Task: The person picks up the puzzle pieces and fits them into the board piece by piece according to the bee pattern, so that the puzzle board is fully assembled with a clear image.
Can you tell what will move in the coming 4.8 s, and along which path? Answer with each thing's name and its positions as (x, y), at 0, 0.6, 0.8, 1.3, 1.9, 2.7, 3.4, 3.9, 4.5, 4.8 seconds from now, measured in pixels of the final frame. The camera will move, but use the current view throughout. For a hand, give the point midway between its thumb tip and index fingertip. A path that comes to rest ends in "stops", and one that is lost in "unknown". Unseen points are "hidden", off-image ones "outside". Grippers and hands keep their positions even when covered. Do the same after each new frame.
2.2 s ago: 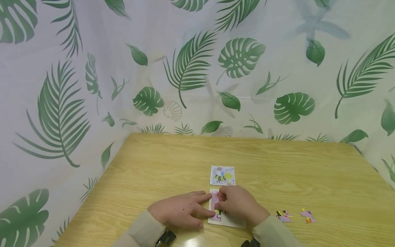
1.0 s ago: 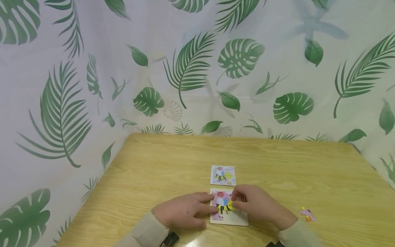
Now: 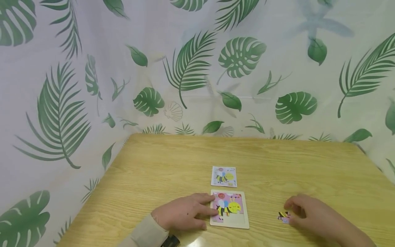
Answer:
pink puzzle piece with black and yellow bee stripes: (284, 217) (282, 217) (281, 217) (280, 218) (278, 218) (271, 221) (251, 216) (228, 215) stops
right hand: (283, 207) (283, 208) (281, 209) (281, 209) (280, 210) (273, 209) (255, 203) (236, 204) stops

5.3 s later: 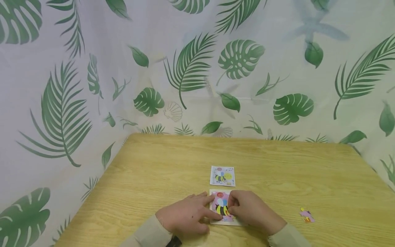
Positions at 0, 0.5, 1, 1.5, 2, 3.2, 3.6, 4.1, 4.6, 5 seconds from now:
pink puzzle piece with orange honey pot: (307, 215) (307, 215) (307, 215) (307, 215) (307, 215) (307, 215) (306, 214) (306, 214) (307, 215) (294, 219)
right hand: (233, 202) (235, 201) (235, 204) (234, 204) (253, 198) (300, 200) (298, 204) (299, 205) (302, 207) (290, 203)

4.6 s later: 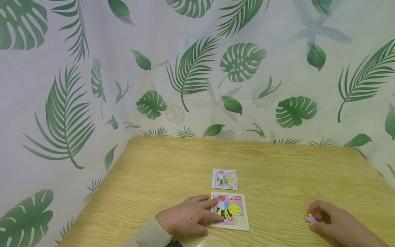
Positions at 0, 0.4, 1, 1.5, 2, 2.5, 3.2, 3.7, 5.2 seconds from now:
pink puzzle piece with orange honey pot: (311, 220) (297, 224) (273, 223) (247, 220) (238, 220) (237, 221) (241, 222) stops
right hand: (305, 211) (293, 207) (271, 205) (246, 202) (240, 204) (240, 205) (241, 202) (241, 203) (245, 206)

